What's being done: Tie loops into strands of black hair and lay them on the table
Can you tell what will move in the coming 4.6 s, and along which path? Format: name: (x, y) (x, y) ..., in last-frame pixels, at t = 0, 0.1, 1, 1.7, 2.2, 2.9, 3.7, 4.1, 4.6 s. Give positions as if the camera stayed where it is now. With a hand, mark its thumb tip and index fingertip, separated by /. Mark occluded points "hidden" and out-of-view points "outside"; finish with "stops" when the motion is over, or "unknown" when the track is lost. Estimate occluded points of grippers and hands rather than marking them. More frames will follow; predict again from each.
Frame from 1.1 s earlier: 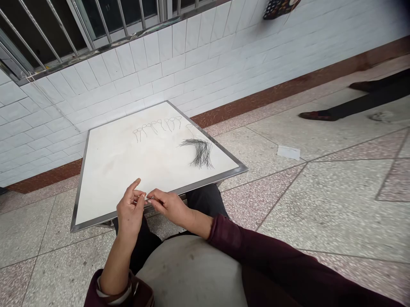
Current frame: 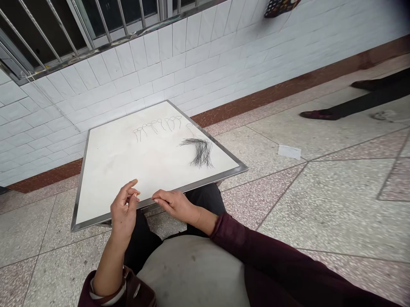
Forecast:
left hand: (136, 194)/(135, 181) (132, 193)/(131, 180) (138, 196)/(135, 182) (141, 197)/(139, 184) (140, 198)/(138, 185) (126, 196)/(121, 185) (132, 196)/(128, 186) (137, 197)/(132, 185) (140, 197)/(135, 185)
right hand: (155, 201)/(152, 200) (156, 201)/(153, 201) (146, 198)/(143, 198) (150, 200)/(145, 200) (152, 203)/(149, 204) (161, 207)/(158, 210) (151, 205)/(149, 206) (149, 205)/(147, 205) (150, 200)/(145, 198)

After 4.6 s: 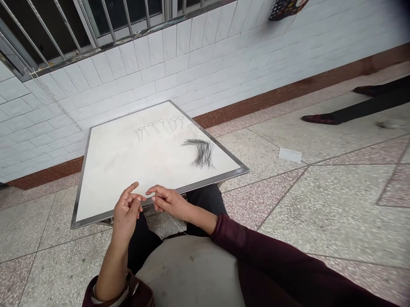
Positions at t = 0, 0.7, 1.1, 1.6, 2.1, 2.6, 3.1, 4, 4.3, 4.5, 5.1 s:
black hair strand: (150, 198) (159, 188) (160, 186) (157, 189) (155, 193) (155, 195) (161, 206) (163, 210) (162, 211) (161, 211) (167, 196)
right hand: (152, 199)/(147, 196) (160, 187)/(157, 189) (160, 187)/(158, 189) (159, 189)/(157, 191) (155, 194)/(152, 193) (156, 194)/(155, 196) (154, 194)/(151, 198) (152, 199)/(149, 200) (152, 199)/(148, 199) (151, 203)/(149, 200) (161, 189)/(161, 189)

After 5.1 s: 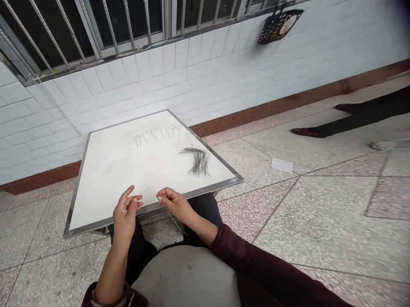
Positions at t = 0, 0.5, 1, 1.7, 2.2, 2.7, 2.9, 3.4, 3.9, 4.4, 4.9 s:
black hair strand: (163, 205) (193, 155) (199, 153) hidden hidden hidden hidden hidden hidden hidden hidden
black hair strand: (136, 142) (136, 142) (136, 142) (136, 142) (133, 143) (131, 160) (136, 170) (141, 176) (144, 191) (145, 182) (152, 188)
left hand: (135, 197)/(131, 188) (138, 204)/(135, 198) (135, 201)/(132, 198) (127, 205)/(123, 201) unknown
right hand: (157, 198)/(157, 198) (195, 154)/(193, 155) (202, 153)/(201, 152) (147, 148)/(146, 146) (139, 150)/(137, 150) (143, 168)/(139, 165) (146, 178)/(141, 175) (155, 198)/(156, 199) (159, 211)/(160, 210) (156, 203)/(153, 200) (154, 199)/(153, 196)

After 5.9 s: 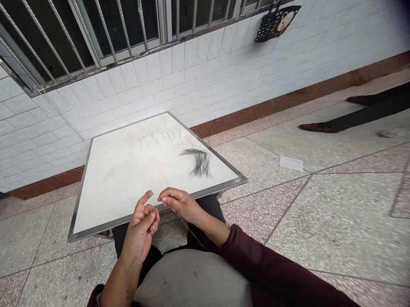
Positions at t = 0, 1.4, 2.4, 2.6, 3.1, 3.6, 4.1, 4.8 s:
black hair strand: (165, 205) (157, 213) (160, 217) (158, 218) (157, 216) (159, 214) (160, 214) (160, 219)
left hand: (155, 208)/(151, 191) (153, 214)/(152, 198) (153, 219)/(157, 201) (151, 219)/(155, 202) (147, 220)/(152, 204) (146, 218)/(148, 203) (147, 215)/(149, 201) (145, 218)/(148, 204)
right hand: (161, 198)/(159, 201) (163, 212)/(156, 214) (166, 216)/(160, 217) (165, 217)/(160, 216) (168, 212)/(159, 217) (166, 211)/(161, 212) (168, 210)/(166, 212) (174, 217)/(167, 217)

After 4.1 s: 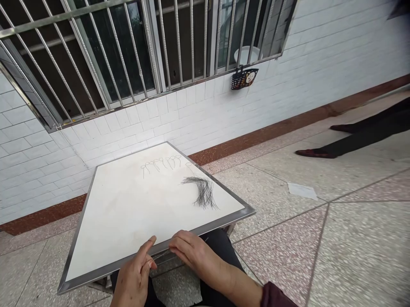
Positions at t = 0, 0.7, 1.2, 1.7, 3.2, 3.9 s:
black hair strand: (164, 252) (164, 260) (166, 265) (167, 255) (171, 252) (169, 247)
left hand: (150, 254)/(152, 237) (148, 258)/(151, 240) (149, 261)/(153, 242) (148, 251)/(151, 229) (164, 259)/(165, 235) (151, 255)/(151, 235)
right hand: (172, 247)/(170, 250) (179, 257)/(172, 257) (183, 263)/(174, 260) (175, 254)/(170, 249) (186, 249)/(176, 250) (191, 242)/(181, 243)

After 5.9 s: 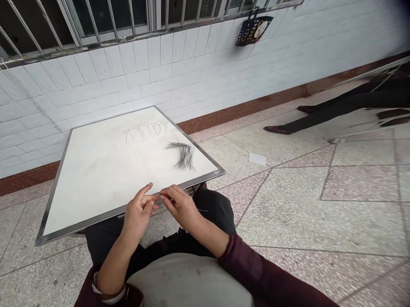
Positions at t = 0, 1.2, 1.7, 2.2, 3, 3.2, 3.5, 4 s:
black hair strand: (163, 198) (147, 203) (145, 202) (148, 203) (146, 211) stops
left hand: (155, 199)/(151, 184) (140, 199)/(136, 187) (139, 201)/(136, 187) (145, 200)/(140, 188) (143, 202)/(140, 189) (144, 201)/(141, 190) (142, 200)/(139, 190) (136, 197)/(132, 188)
right hand: (163, 196)/(160, 197) (149, 202)/(144, 202) (148, 203)/(143, 203) (151, 204)/(147, 204) (148, 210)/(146, 213) (148, 211)/(149, 214) (150, 212)/(149, 214) (154, 215)/(153, 216)

